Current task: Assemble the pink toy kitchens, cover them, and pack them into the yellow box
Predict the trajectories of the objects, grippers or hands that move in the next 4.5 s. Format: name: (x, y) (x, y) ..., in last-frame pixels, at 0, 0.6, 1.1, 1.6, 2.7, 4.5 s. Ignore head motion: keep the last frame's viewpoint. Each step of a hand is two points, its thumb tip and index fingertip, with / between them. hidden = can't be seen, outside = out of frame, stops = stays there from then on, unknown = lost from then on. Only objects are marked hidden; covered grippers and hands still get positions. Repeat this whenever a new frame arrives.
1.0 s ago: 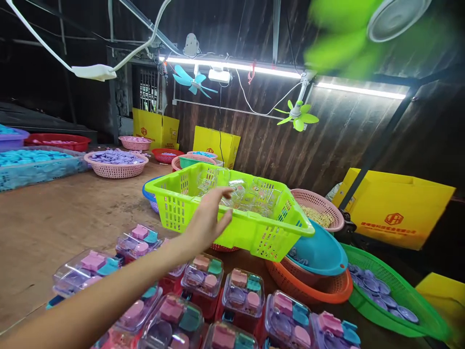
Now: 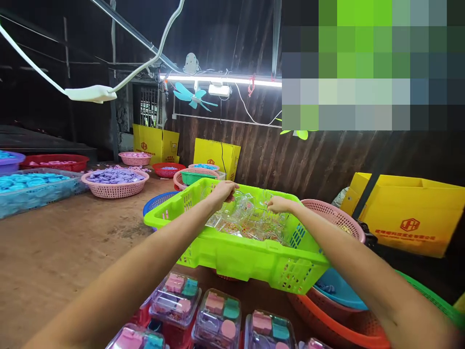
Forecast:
lime green rectangular basket: (240, 236) (240, 236) (240, 236) (240, 236) (240, 236) (198, 213)
clear plastic lid: hidden (328, 249) outside outside outside outside
clear plastic lid: hidden (262, 338) outside outside outside hidden
left hand: (238, 189)/(239, 186) (302, 256)/(298, 260) (357, 325)/(370, 339) (338, 330)/(347, 348) outside (63, 227)/(76, 217)
right hand: (261, 196)/(265, 201) (371, 276)/(345, 253) outside outside outside (279, 209)/(274, 209)

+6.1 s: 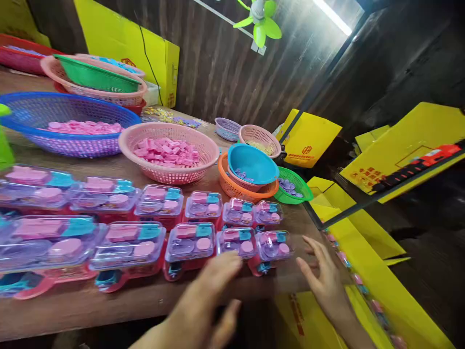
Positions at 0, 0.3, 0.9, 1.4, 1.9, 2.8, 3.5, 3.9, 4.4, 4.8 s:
pink toy kitchen: (272, 250) (285, 244) (293, 255) (291, 258) (292, 257) (291, 256) (292, 257) (291, 255) (290, 253) (294, 258)
clear plastic lid: (273, 245) (288, 242) (296, 252) (290, 254) (290, 253) (289, 252) (290, 253) (289, 252) (288, 250) (292, 255)
left hand: (222, 296)/(232, 258) (286, 251)/(287, 226) (304, 292)/(283, 234) (304, 287)/(276, 234) (300, 280)/(274, 233) (296, 277)/(273, 232) stops
right hand: (301, 256)/(303, 236) (297, 264)/(305, 243) (310, 247)/(303, 231) (288, 247)/(286, 228) (286, 247)/(283, 230) (285, 249)/(281, 232) (285, 250)/(282, 233) (283, 249)/(279, 232) stops

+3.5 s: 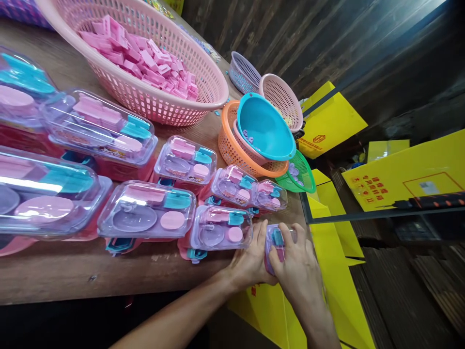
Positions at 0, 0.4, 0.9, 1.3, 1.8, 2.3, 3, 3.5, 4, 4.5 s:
pink toy kitchen: (275, 246) (274, 244) (274, 242) (276, 248) (290, 228) (311, 207) (308, 208) stops
pink toy kitchen: (269, 198) (269, 198) (269, 198) (269, 198) (269, 194) (275, 222) (278, 249) (276, 250) (275, 248) (271, 240)
clear plastic lid: (270, 195) (270, 195) (270, 195) (270, 195) (271, 190) (281, 219) (280, 248) (278, 249) (276, 246) (271, 238)
clear plastic lid: (276, 244) (275, 242) (275, 240) (277, 246) (294, 225) (317, 206) stops
left hand: (280, 278)/(268, 221) (278, 276)/(268, 221) (279, 274)/(269, 223) (281, 278)/(269, 223) (284, 235)/(297, 206) (295, 245)/(297, 212) (280, 287)/(269, 224) (283, 281)/(269, 222) (280, 280)/(269, 222) (278, 270)/(270, 224)
right hand: (277, 246)/(280, 225) (275, 245)/(277, 223) (275, 244)/(275, 223) (274, 241)/(275, 221) (297, 231)/(309, 213) (311, 217)/(313, 204) (283, 242)/(284, 223) (280, 243)/(281, 223) (278, 244)/(281, 223) (273, 242)/(276, 225)

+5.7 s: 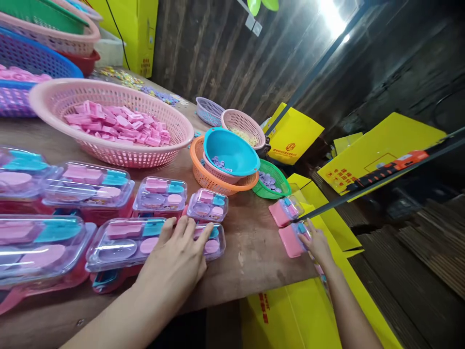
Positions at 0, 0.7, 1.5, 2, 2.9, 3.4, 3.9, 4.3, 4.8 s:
pink toy kitchen: (206, 242) (243, 259) (246, 261) (246, 260) (245, 259) (272, 215) stops
pink toy kitchen: (207, 207) (207, 207) (207, 207) (207, 207) (207, 207) (205, 211) (235, 244) (238, 262) (239, 262)
clear plastic lid: (208, 204) (208, 204) (208, 204) (208, 204) (208, 204) (208, 206) (236, 243) (239, 260) (240, 260)
left hand: (198, 246)/(211, 222) (246, 284)/(226, 237) (254, 293)/(230, 235) (254, 293)/(232, 237) (253, 293)/(228, 238) (214, 204)/(213, 188) (236, 284)/(221, 223) (247, 304)/(217, 240) (245, 301)/(219, 239)
right hand: (305, 232)/(311, 220) (244, 248)/(238, 230) (237, 254)/(236, 235) (237, 254)/(237, 235) (233, 253)/(236, 232) (272, 210)/(279, 197) (237, 236)/(240, 218) (228, 254)/(231, 234) (225, 255)/(229, 235)

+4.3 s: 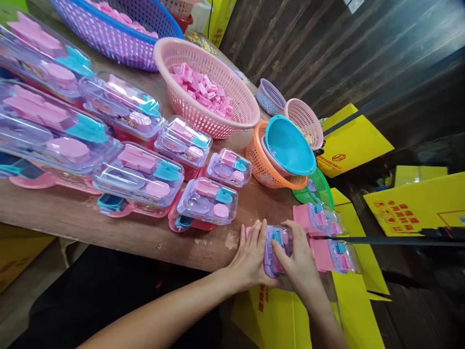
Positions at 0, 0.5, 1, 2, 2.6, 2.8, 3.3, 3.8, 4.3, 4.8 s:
pink toy kitchen: (275, 249) (276, 250) (276, 251) (275, 242) (278, 252) (273, 255) (321, 252) stops
pink toy kitchen: (206, 206) (206, 206) (206, 206) (206, 206) (206, 206) (206, 206) (230, 214) (264, 240) stops
clear plastic lid: (277, 248) (278, 249) (278, 249) (277, 240) (280, 251) (275, 254) (324, 251) stops
left hand: (281, 290)/(266, 222) (281, 286)/(266, 222) (279, 285)/(269, 223) (274, 268)/(268, 225) (279, 283)/(268, 223) (268, 283)/(274, 226) (233, 236)/(234, 197) (265, 268)/(254, 213) (270, 274)/(256, 214) (270, 274)/(258, 216)
right hand: (277, 240)/(282, 223) (274, 239)/(279, 223) (274, 242)/(279, 225) (269, 239)/(272, 228) (272, 239)/(274, 222) (276, 244)/(286, 220) (293, 234)/(299, 214) (269, 232)/(271, 211) (266, 232)/(270, 215) (265, 236)/(268, 217)

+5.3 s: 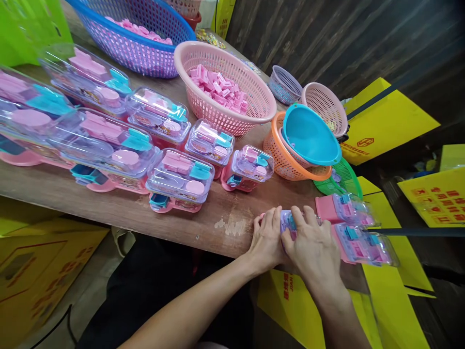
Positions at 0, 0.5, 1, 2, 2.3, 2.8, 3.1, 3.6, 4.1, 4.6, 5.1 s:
pink toy kitchen: (288, 226) (286, 224) (287, 228) (317, 197) stops
pink toy kitchen: (249, 168) (249, 168) (249, 168) (258, 168) (282, 213) (286, 230) (284, 230) (282, 231) (280, 228) (277, 221) (278, 226)
left hand: (295, 251)/(284, 208) (292, 241)/(283, 208) (296, 253)/(282, 210) (268, 178)/(272, 149) (280, 245)/(287, 188) (295, 267)/(275, 206) (291, 260)/(271, 206) (292, 258)/(272, 207) (290, 254)/(274, 207) (283, 239)/(278, 210) (293, 261)/(275, 207)
right hand: (291, 227)/(291, 209) (289, 225)/(287, 213) (289, 226)/(288, 212) (328, 193)/(339, 180) (296, 211)/(297, 191) (288, 226)/(290, 202) (285, 222)/(288, 205) (282, 223)/(285, 205) (281, 227)/(283, 208) (276, 225)/(277, 214) (279, 223)/(279, 208)

